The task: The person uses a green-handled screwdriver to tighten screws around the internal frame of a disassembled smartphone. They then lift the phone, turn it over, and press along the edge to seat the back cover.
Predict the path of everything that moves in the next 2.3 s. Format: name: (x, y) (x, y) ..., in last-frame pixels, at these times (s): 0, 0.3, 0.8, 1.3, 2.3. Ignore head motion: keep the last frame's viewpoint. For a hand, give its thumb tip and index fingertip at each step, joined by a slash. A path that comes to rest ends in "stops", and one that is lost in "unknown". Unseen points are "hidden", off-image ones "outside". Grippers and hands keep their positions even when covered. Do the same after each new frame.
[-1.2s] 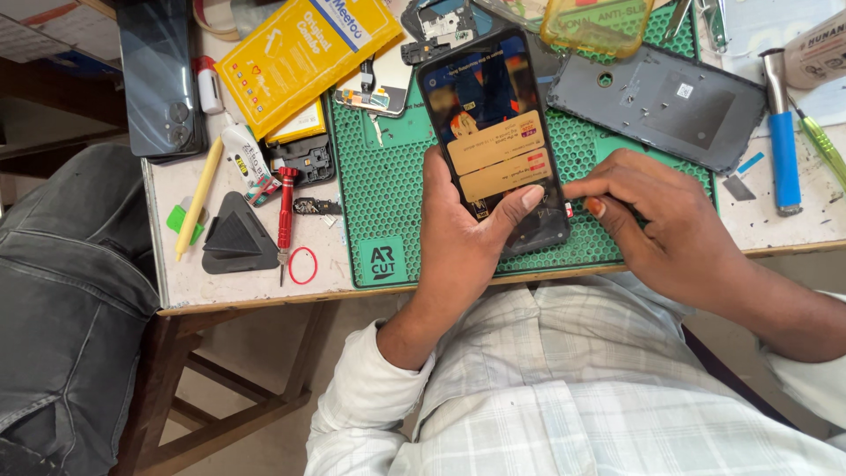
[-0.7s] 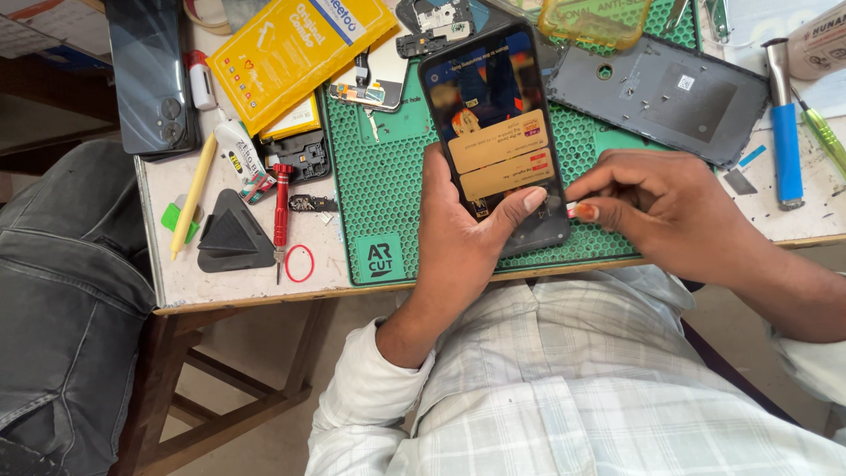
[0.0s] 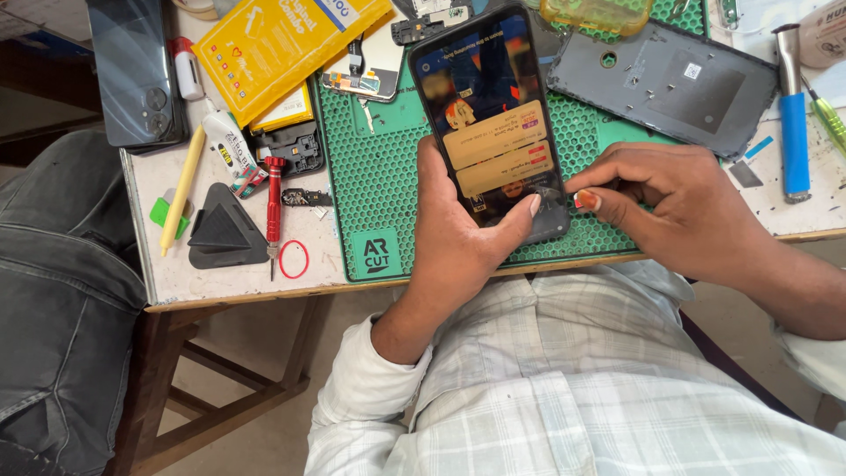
black smartphone: (488, 132) (480, 129) (468, 127) (467, 125) (476, 135)
small SIM tray with red card: (575, 200) (594, 183) (666, 84) (672, 80) (679, 78)
left hand: (534, 200)/(478, 135) (528, 201)/(467, 128) (524, 192)/(459, 119) (526, 195)/(458, 117) (545, 202)/(483, 127)
right hand: (587, 200)/(573, 187) (610, 179)/(601, 162) (701, 82)/(699, 84) (707, 69)/(694, 62) (604, 221)/(597, 214)

